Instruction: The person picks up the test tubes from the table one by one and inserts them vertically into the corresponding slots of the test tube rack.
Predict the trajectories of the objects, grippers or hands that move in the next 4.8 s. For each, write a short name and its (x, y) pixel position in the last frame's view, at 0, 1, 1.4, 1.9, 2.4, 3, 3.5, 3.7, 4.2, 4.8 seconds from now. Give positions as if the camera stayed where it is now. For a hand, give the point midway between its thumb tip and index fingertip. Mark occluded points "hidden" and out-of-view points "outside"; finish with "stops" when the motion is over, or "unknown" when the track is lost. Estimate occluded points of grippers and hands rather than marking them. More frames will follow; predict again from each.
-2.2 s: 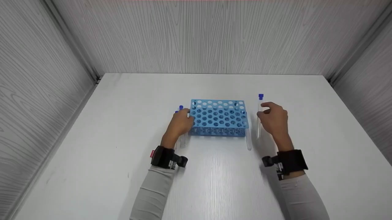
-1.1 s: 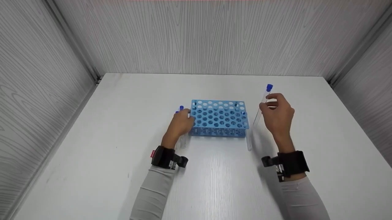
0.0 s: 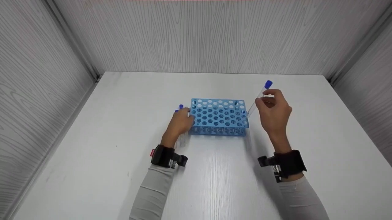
clear test tube with blue cap: (258, 100) (252, 102) (250, 103) (248, 105) stops
right hand: (258, 93) (252, 96) (250, 97) (247, 100) (246, 101) (245, 103) (245, 103) (245, 103) (246, 103) (249, 102)

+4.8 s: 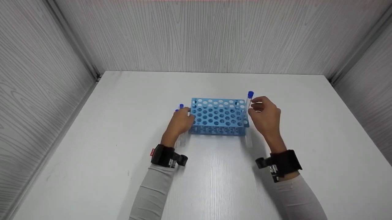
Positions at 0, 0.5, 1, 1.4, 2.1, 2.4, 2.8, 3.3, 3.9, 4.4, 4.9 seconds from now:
clear test tube with blue cap: (247, 130) (247, 130) (247, 130) (247, 130) (252, 131) (253, 130) (254, 130) (256, 131) (258, 129) (262, 123) (265, 115)
right hand: (249, 101) (251, 104) (248, 113) (248, 117) (249, 121) (248, 122) (249, 122) (249, 122) (252, 119) (256, 113) (261, 105)

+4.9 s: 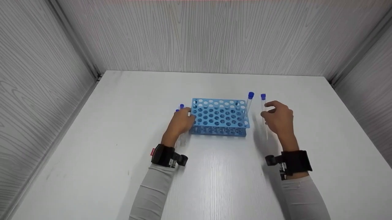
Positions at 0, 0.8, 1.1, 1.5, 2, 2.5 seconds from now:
clear test tube with blue cap: (265, 116) (268, 105) (269, 104) (267, 101) (263, 99) (253, 102)
right hand: (262, 105) (268, 95) (268, 94) (268, 92) (263, 91) (253, 94)

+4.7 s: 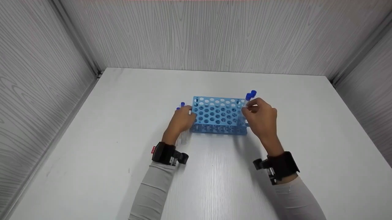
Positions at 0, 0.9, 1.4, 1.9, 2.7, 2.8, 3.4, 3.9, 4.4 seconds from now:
right hand: (243, 104) (243, 105) (243, 105) (244, 107) (254, 104) (254, 104) (253, 106) (249, 111) (246, 113)

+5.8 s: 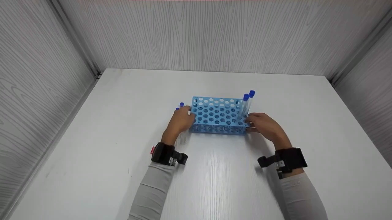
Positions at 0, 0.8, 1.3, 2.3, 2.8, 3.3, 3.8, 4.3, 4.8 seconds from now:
left hand: (190, 108) (190, 108) (190, 108) (190, 108) (190, 108) (186, 103) (176, 104) (172, 112) (173, 116)

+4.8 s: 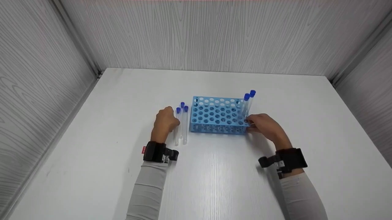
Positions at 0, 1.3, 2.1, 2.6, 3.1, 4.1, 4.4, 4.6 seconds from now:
clear test tube with blue cap: (177, 126) (175, 128) (182, 112) (191, 106) (193, 98) (203, 102) (205, 105) (205, 106)
left hand: (173, 116) (172, 118) (180, 103) (188, 98) (189, 92) (201, 96) (202, 99) (203, 99)

